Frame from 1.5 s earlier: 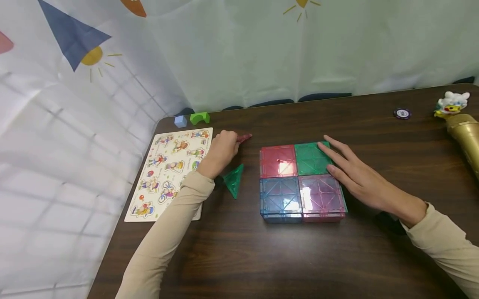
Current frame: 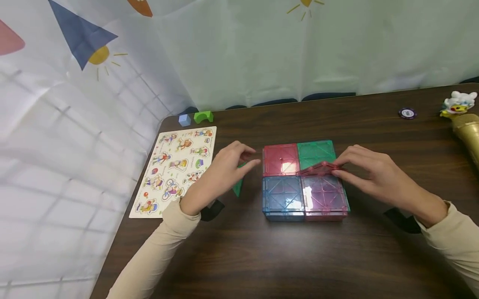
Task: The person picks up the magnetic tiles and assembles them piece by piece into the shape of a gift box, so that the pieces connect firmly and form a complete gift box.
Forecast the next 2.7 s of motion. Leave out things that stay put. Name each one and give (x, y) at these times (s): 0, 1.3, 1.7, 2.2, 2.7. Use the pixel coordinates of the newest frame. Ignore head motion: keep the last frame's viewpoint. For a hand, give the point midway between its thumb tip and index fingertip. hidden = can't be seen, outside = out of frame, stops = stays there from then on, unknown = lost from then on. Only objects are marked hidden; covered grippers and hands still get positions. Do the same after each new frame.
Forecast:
green triangular magnetic tile: (238, 184) (238, 165) (273, 171) stops
left hand: (252, 161) (229, 169) (260, 172) (267, 174) (268, 174)

